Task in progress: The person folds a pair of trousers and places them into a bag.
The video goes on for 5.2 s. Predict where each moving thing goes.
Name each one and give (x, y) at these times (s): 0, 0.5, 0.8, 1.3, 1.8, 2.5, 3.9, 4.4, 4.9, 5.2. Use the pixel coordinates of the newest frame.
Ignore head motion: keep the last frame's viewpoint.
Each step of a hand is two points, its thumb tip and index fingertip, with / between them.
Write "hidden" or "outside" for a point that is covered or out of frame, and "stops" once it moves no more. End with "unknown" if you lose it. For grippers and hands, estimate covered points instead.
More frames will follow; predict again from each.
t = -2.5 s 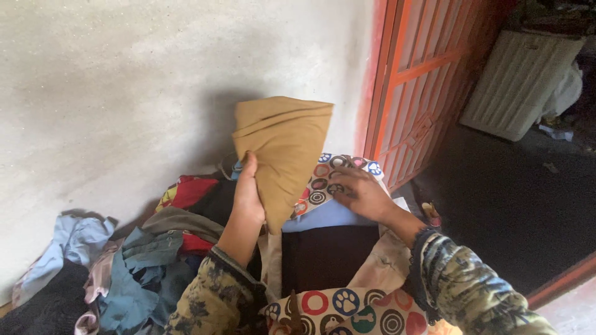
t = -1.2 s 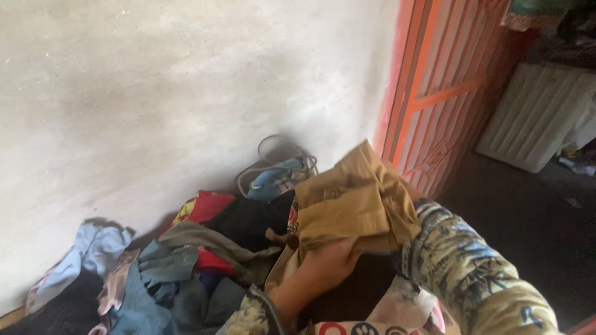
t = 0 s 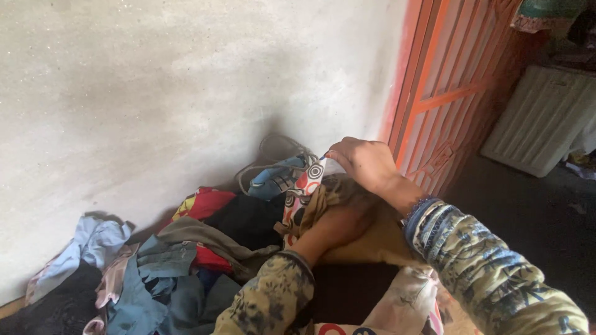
folded tan trousers: (365, 234) (376, 234) (377, 232) (380, 228) (367, 228) (359, 225) (361, 231) stops
bag with paw and circle print: (359, 272) (362, 272) (364, 271) (374, 261) (375, 257) (364, 263) (357, 260) (357, 266) stops
left hand: (368, 218)/(376, 196) (371, 218)/(372, 176) (372, 223)/(380, 181) (378, 213)/(378, 185) (376, 201)/(365, 182) (358, 198)/(358, 178) (355, 166)/(347, 147) (355, 183)/(347, 169) stops
right hand: (330, 155)/(333, 153) (366, 181)/(360, 144) (403, 183)/(409, 183) (417, 160)/(413, 152) (385, 192)/(376, 177) (372, 187)/(373, 182) (388, 181)/(391, 163) (363, 193)/(375, 178) stops

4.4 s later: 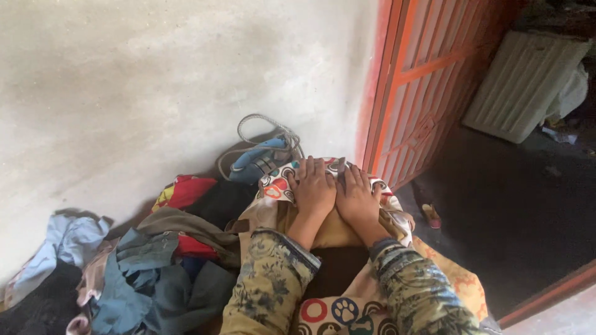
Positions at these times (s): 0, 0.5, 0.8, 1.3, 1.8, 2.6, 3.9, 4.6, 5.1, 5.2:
left hand: (330, 176)/(321, 160) (329, 177)/(320, 161) (328, 176)/(320, 161) (327, 176)/(320, 160) (327, 177)/(321, 162) (326, 177)/(321, 163) (327, 176)/(304, 149) (326, 175)/(319, 160) (328, 177)/(300, 149) (328, 177)/(300, 149)
right hand: (338, 185)/(350, 168) (338, 186)/(350, 169) (338, 185)/(349, 169) (337, 185)/(348, 168) (336, 186)/(348, 170) (336, 185)/(347, 170) (334, 185)/(363, 157) (336, 184)/(345, 168) (335, 184)/(369, 158) (335, 184)/(371, 159)

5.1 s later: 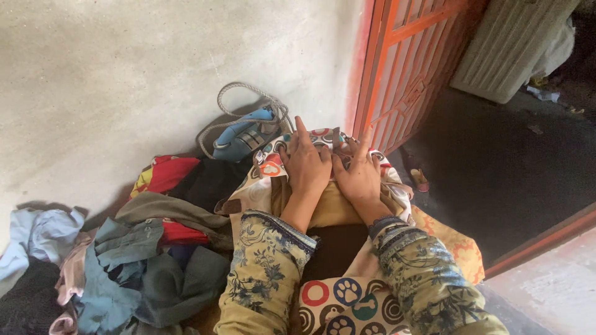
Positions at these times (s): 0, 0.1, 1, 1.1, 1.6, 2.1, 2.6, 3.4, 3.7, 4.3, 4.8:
left hand: (326, 149)/(293, 119) (325, 150)/(293, 119) (325, 148)/(323, 137) stops
right hand: (334, 157)/(372, 126) (334, 157)/(374, 127) (337, 156)/(362, 131) (337, 156)/(361, 131) (338, 155)/(348, 138) (338, 153)/(347, 137) stops

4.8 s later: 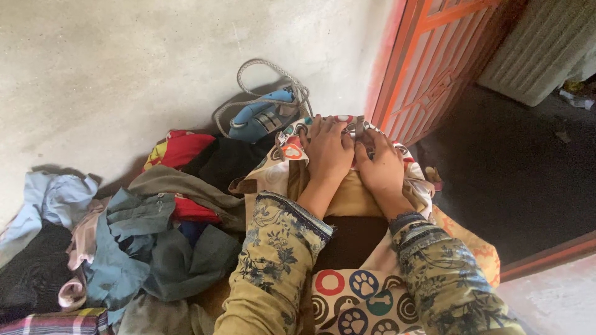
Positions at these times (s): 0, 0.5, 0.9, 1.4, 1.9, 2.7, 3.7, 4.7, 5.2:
left hand: (346, 137)/(346, 122) (346, 137)/(345, 123) (346, 136)/(346, 121) (347, 136)/(346, 121) (348, 136)/(346, 122) (349, 137)/(346, 123) (350, 139)/(349, 119) (348, 136)/(345, 132) (347, 136)/(347, 135)
right hand: (359, 145)/(368, 130) (359, 145)/(369, 130) (359, 144)/(369, 129) (360, 145)/(369, 131) (361, 145)/(370, 131) (361, 146)/(375, 125) (369, 149)/(376, 125) (374, 147)/(369, 137) (362, 149)/(363, 144)

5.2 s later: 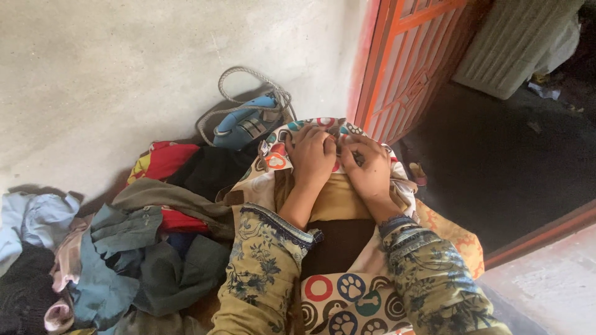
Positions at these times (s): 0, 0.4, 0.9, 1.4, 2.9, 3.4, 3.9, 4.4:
left hand: (330, 140)/(329, 139) (331, 150)/(349, 133) (334, 149)/(348, 139) (336, 143)/(341, 138) (343, 138)/(333, 125) (340, 139)/(330, 126) (334, 141)/(327, 126) (332, 142)/(327, 126)
right hand: (344, 152)/(345, 147) (350, 149)/(349, 146) (350, 150)/(351, 145) (353, 150)/(355, 148) (353, 149)/(354, 138) (348, 149)/(350, 137) (343, 149)/(353, 131) (343, 149)/(350, 131)

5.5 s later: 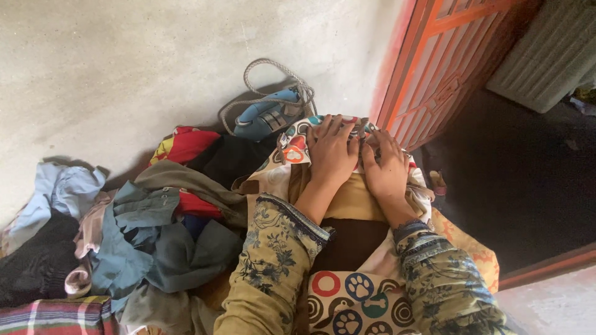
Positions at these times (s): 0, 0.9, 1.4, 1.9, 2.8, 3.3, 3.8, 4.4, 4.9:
left hand: (356, 139)/(352, 123) (355, 139)/(352, 123) (355, 140)/(352, 123) (355, 140)/(351, 124) (355, 140)/(352, 123) (356, 143)/(353, 126) (355, 154)/(350, 132) (349, 176)/(340, 147) (346, 184)/(334, 153)
right hand: (367, 148)/(376, 132) (366, 147)/(376, 131) (366, 147)/(376, 131) (365, 147)/(375, 130) (366, 148)/(375, 131) (367, 150)/(376, 133) (366, 152)/(375, 135) (356, 167)/(373, 143) (356, 171)/(371, 150)

